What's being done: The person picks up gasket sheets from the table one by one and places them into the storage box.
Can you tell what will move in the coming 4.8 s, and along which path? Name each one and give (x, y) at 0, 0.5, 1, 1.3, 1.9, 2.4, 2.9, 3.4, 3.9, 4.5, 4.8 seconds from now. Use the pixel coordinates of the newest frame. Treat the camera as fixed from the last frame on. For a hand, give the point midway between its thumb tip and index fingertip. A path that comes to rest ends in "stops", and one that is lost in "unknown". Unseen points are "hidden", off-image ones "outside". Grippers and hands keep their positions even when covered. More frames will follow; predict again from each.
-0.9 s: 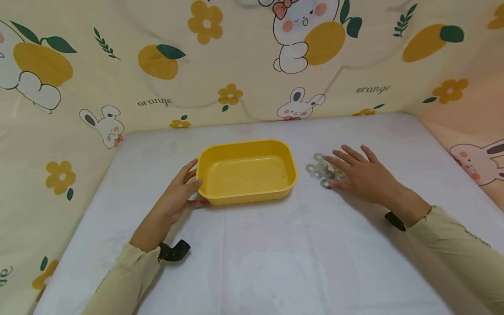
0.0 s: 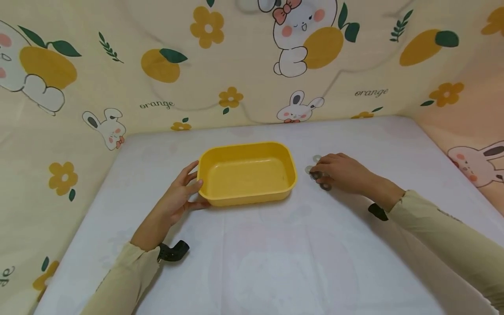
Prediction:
metal washer gasket: (316, 175) (316, 175) (317, 176) (318, 175) (315, 170) (314, 168) (313, 165) (308, 159) (296, 155) (274, 153) (264, 152)
right hand: (320, 179) (319, 177) (320, 180) (321, 180) (320, 172) (318, 171) (316, 167) (311, 162) (299, 158) (278, 156) (267, 154)

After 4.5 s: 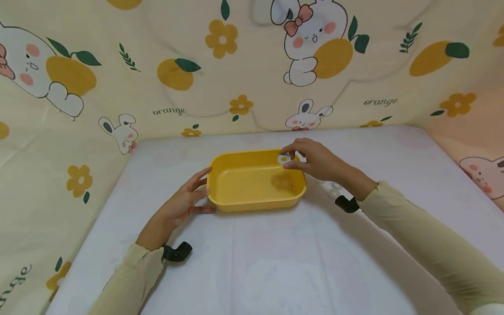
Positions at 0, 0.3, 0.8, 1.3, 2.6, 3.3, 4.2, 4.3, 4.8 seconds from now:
metal washer gasket: (283, 159) (273, 158) (267, 161) (266, 167) (267, 173) stops
right hand: (287, 162) (276, 161) (269, 162) (268, 164) (328, 173) (324, 181) (323, 180) (323, 180) (318, 180)

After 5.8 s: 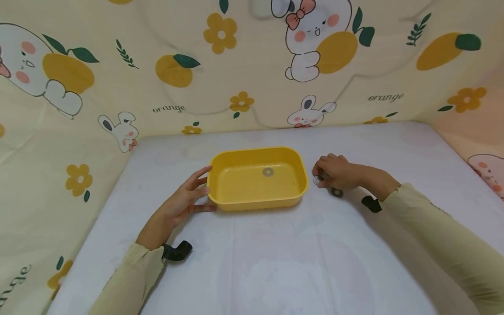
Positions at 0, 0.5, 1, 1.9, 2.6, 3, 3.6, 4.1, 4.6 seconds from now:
metal washer gasket: (317, 179) (319, 179) (319, 174) (314, 163) (289, 161) (274, 163) (271, 163) (283, 157) (284, 160)
right hand: (322, 181) (321, 182) (322, 177) (317, 166) (292, 165) (277, 167) (273, 167) (284, 161) (285, 162)

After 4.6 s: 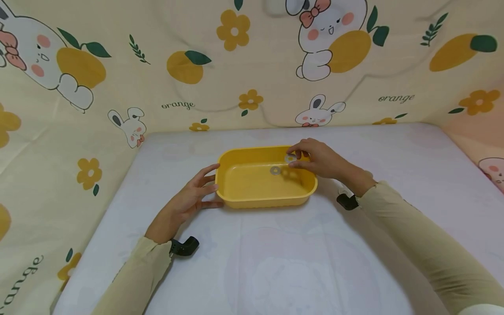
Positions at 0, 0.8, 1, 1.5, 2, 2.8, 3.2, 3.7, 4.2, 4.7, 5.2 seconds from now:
metal washer gasket: (291, 159) (295, 175) stops
right hand: (293, 161) (317, 161) (330, 167) (349, 171) (346, 177) (343, 175) (336, 177) (337, 181) (340, 175) stops

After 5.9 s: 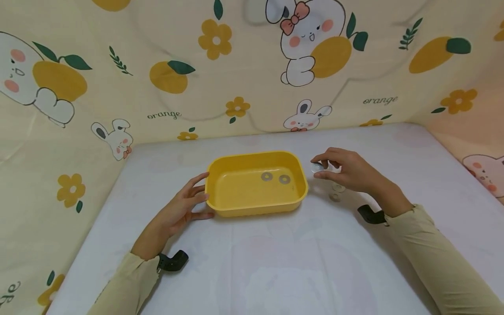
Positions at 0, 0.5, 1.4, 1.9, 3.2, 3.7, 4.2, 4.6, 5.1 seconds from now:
metal washer gasket: (317, 167) (302, 165) (284, 169) (278, 172) (273, 185) stops
right hand: (319, 171) (305, 169) (287, 174) (281, 176) (314, 155) (328, 161) (329, 167) (333, 170) (329, 171)

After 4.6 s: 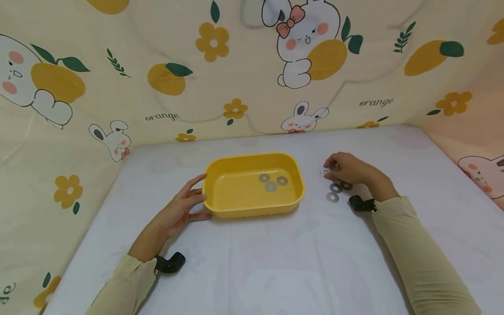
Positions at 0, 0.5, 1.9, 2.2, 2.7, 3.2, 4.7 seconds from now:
metal washer gasket: (324, 171) (325, 170) (323, 160) (320, 157) (317, 156) (315, 158) (282, 161)
right hand: (330, 171) (326, 172) (324, 163) (322, 160) (320, 159) (316, 161) (285, 164)

